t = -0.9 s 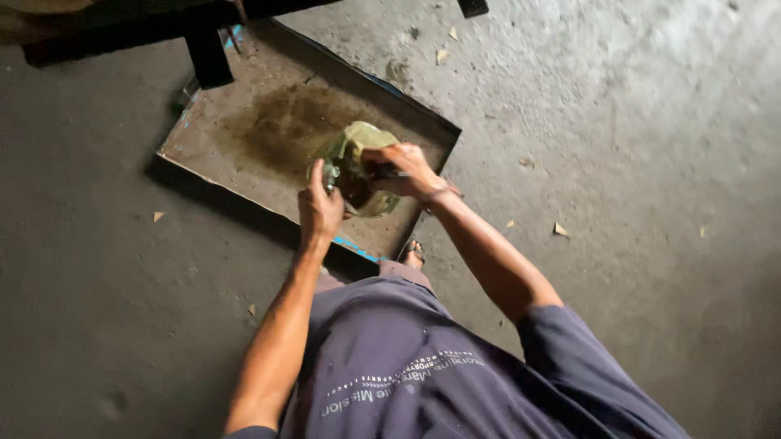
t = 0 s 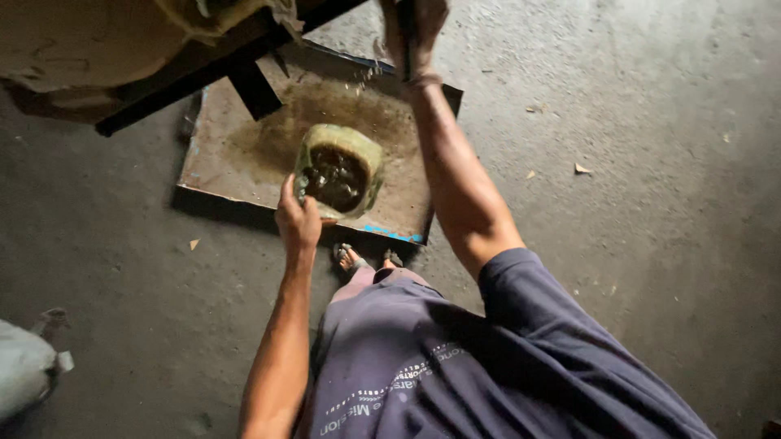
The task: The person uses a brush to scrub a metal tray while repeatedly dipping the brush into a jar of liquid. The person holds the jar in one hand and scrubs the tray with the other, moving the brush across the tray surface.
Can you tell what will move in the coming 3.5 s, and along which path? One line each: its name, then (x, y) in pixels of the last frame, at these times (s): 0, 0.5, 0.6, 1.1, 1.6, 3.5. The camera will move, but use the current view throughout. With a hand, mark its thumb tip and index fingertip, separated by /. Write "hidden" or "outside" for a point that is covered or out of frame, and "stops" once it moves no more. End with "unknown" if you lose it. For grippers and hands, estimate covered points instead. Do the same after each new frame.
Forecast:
translucent plastic jar: (338, 172) (276, 228) (272, 235) (261, 238) (252, 218) (199, 218)
black-handled brush: (406, 34) (449, 15) (462, 24) (387, 19) (398, 1) hidden
left hand: (306, 191)/(292, 168) (257, 262)/(237, 240) (255, 265)/(232, 246) (246, 272)/(223, 257) (232, 252)/(209, 239) (158, 240)/(150, 221)
right hand: outside outside outside (337, 2)/outside outside unknown

